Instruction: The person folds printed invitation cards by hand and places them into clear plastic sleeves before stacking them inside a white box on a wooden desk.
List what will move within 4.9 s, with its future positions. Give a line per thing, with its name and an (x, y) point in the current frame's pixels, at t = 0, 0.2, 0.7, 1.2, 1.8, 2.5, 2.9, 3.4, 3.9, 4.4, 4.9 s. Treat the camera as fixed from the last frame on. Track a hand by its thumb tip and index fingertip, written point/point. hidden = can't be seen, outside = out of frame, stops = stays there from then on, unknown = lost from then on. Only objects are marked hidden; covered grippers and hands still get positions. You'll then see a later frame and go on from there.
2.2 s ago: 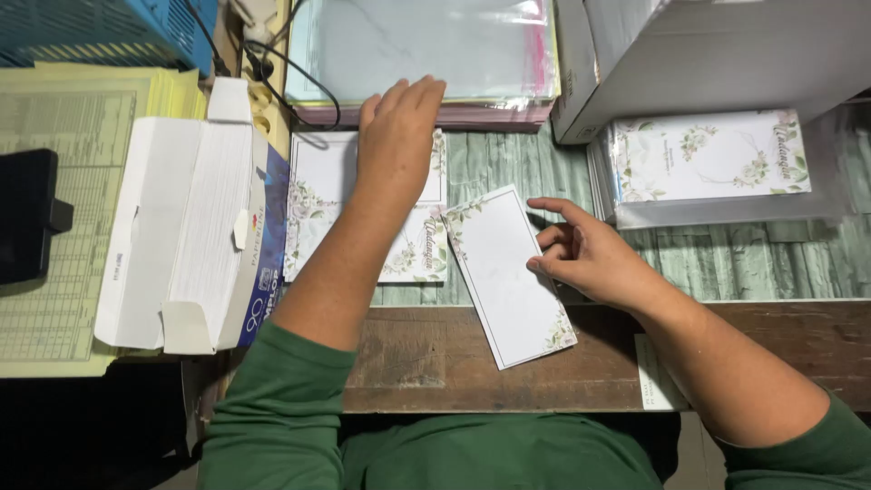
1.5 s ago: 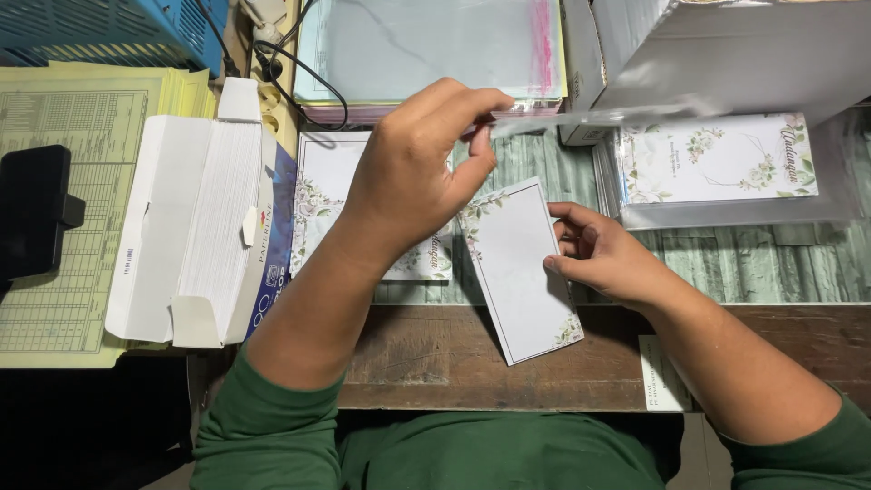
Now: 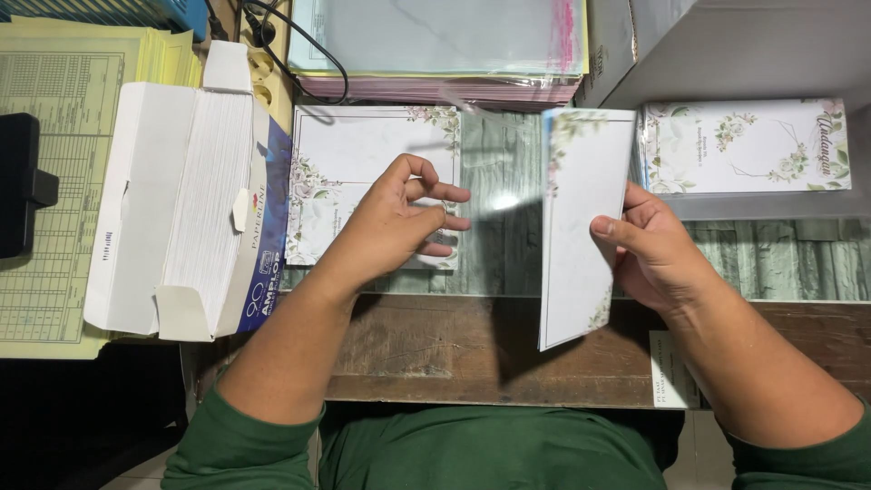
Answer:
floral invitation card: (585, 225) (608, 205) (604, 191) (634, 176) (686, 136) (655, 142) (609, 158) (610, 161) (577, 190) (572, 191) (564, 210)
clear plastic sleeve: (483, 177) (441, 210) (472, 256) (481, 252) (480, 258) (491, 264) (490, 275) (491, 275) (497, 273) (501, 267) (508, 264)
left hand: (438, 218)/(435, 184) (454, 216)/(448, 167) (459, 203)/(452, 217) (473, 207)/(482, 202) (479, 224)/(447, 220) (487, 240)/(465, 218) (490, 245)/(481, 204) (488, 238)/(489, 199) (490, 244)/(493, 205) (485, 269)/(485, 226) (493, 261)/(495, 237)
right hand: (592, 219)/(591, 193) (613, 207)/(612, 184) (616, 208)/(611, 172) (640, 200)/(637, 161) (659, 178)/(667, 166) (634, 187)/(641, 181) (619, 195)/(626, 178) (617, 195)/(629, 189) (587, 226)/(600, 194) (588, 230)/(604, 193) (635, 187)/(657, 148)

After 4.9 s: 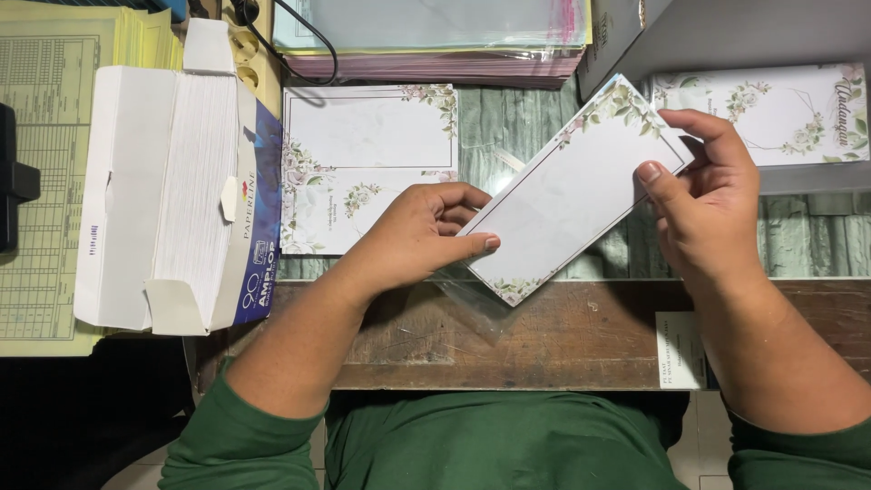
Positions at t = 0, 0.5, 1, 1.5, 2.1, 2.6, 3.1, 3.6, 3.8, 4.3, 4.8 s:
floral invitation card: (569, 191) (528, 233) (537, 224) (528, 227) (487, 269) (541, 194) (549, 176) (553, 194) (556, 191) (550, 193) (544, 198)
clear plastic sleeve: (510, 248) (516, 244) (532, 230) (531, 223) (505, 250) (555, 171) (554, 155) (559, 169) (560, 169) (555, 171) (549, 176)
left hand: (495, 246)/(496, 220) (500, 238)/(502, 205) (498, 238)/(499, 189) (499, 240)/(498, 225) (501, 244)/(505, 227) (476, 199)/(487, 188) (478, 210)/(487, 171) (483, 223)/(487, 193) (476, 216)/(490, 190) (486, 221)/(487, 194) (480, 218)/(483, 195)
right hand: (643, 164)/(666, 121) (614, 200)/(618, 164) (621, 198)/(627, 154) (626, 194)/(619, 170) (587, 239)/(575, 213) (650, 195)/(716, 86) (598, 207)/(609, 162) (595, 222)/(610, 179) (598, 212)/(614, 173) (610, 207)/(613, 168) (601, 215)/(611, 163)

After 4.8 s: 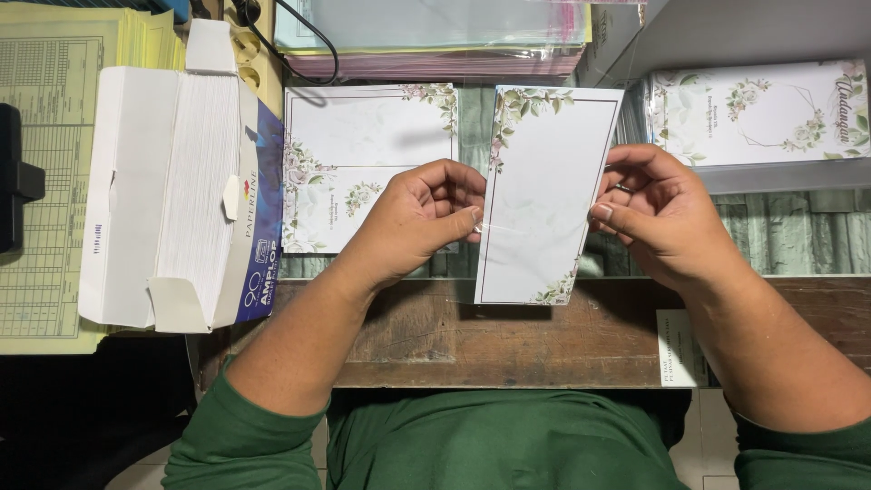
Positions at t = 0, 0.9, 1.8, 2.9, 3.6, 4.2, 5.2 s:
floral invitation card: (543, 195) (551, 189) (510, 333) (780, 112) (761, 118) (755, 118) (753, 119)
clear plastic sleeve: (548, 173) (557, 169) (522, 322) (791, 112) (769, 118) (763, 118) (762, 120)
left hand: (480, 215)/(482, 192) (486, 217)/(488, 188) (507, 311)/(535, 273) (494, 204)/(516, 214) (656, 238)/(639, 175) (706, 174)/(640, 90) (713, 172)/(645, 103)
right hand: (600, 212)/(610, 160) (609, 195)/(620, 161) (559, 291)/(553, 249) (823, 161)/(842, 144) (870, 111)/outside (831, 113)/(857, 90) (818, 111)/(859, 86)

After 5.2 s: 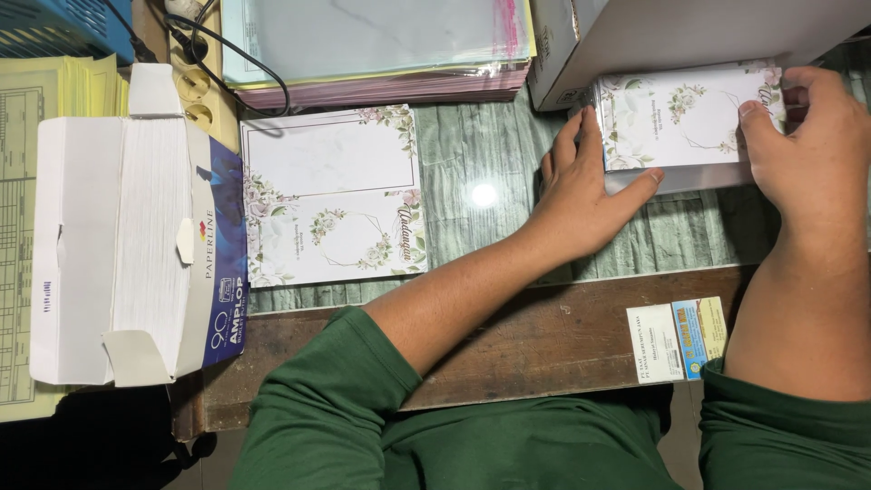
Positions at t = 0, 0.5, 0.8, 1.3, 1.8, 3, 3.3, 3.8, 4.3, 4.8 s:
floral invitation card: (333, 195) (333, 195) (333, 195) (333, 195) (333, 195) (331, 195) (351, 203) (488, 227) (517, 268) (528, 264)
left hand: (655, 172)/(589, 109) (660, 184)/(579, 106) (662, 177)/(593, 102) (651, 176)/(579, 96) (536, 240)/(518, 179) (346, 265)/(358, 263) (378, 252)/(394, 238) (365, 199)/(347, 160) (462, 270)/(451, 240) (489, 297)/(487, 256)
right hand: (753, 103)/(787, 77) (754, 106)/(779, 77) (720, 113)/(737, 86) (705, 112)/(727, 77) (658, 148)/(661, 122) (540, 255)/(538, 234) (536, 245)/(525, 213) (558, 244)/(564, 187) (565, 244)/(591, 154) (592, 238)/(578, 207)

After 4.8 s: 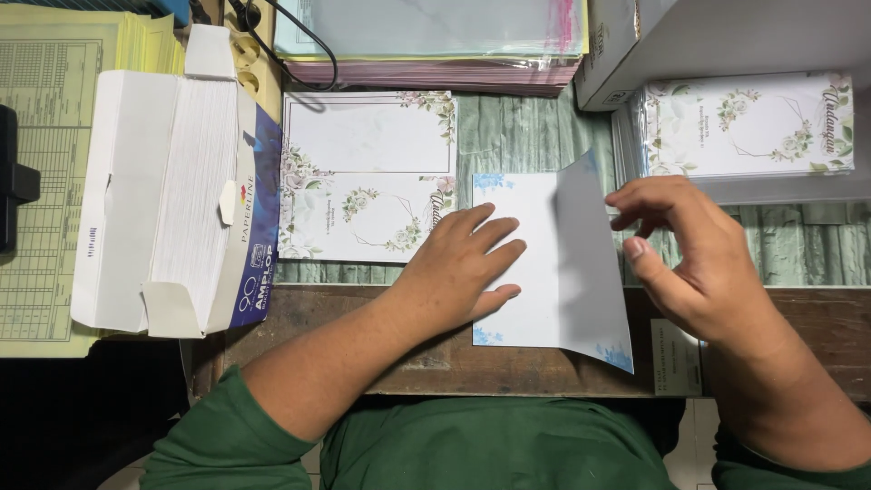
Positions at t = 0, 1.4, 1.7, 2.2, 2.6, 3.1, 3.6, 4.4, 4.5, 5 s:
floral invitation card: (557, 261) (546, 245) (548, 249) (540, 252) (520, 246) (515, 246) (510, 235) (497, 216) (499, 216) (529, 208)
left hand: (514, 290)/(516, 249) (505, 295)/(538, 240) (507, 297)/(544, 244) (518, 280)/(508, 218) (469, 243)/(483, 202) (505, 275)/(515, 198) (544, 379)/(565, 269) (539, 294)/(575, 268) (544, 289)/(574, 271) (557, 266)/(561, 249)
right hand: (632, 239)/(620, 207) (639, 253)/(632, 248) (636, 265)/(616, 245) (564, 291)/(544, 208) (529, 304)/(507, 224) (512, 308)/(500, 220) (537, 244)/(534, 179) (578, 234)/(572, 158) (576, 225)/(562, 172) (566, 225)/(564, 207)

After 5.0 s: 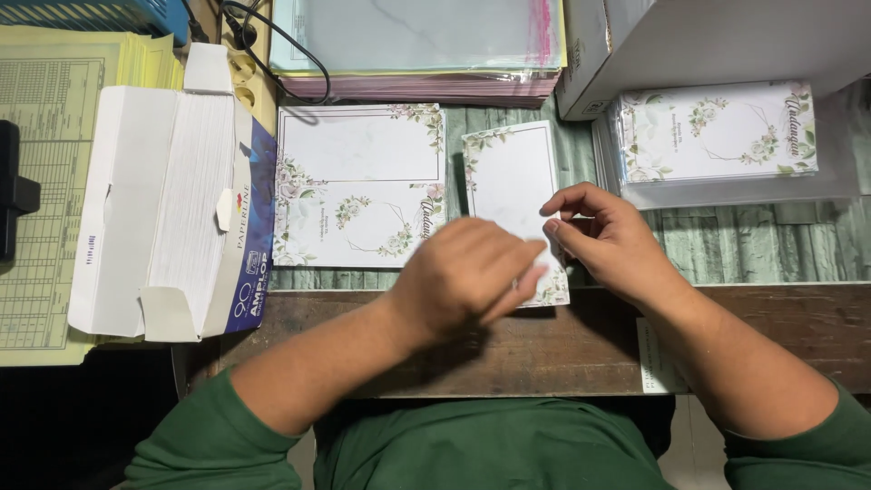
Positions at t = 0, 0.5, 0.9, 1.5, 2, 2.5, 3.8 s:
floral invitation card: (514, 214) (507, 232) (511, 240) (544, 220) (530, 229) (552, 212) (637, 140)
clear plastic sleeve: hidden (419, 36) (433, 46) (512, 180) (489, 231) (481, 227) (491, 250)
left hand: (540, 265)/(543, 249) (409, 91)/(435, 83) (420, 92)/(439, 98) (457, 188)/(478, 142) (469, 197)/(456, 200) (461, 194)/(443, 167) (486, 224)/(489, 214)
right hand: (549, 229)/(547, 212) (544, 237)/(552, 200) (545, 243)/(537, 197) (578, 236)/(561, 190) (550, 237)/(547, 204) (559, 220)/(563, 195) (627, 187)/(640, 156)

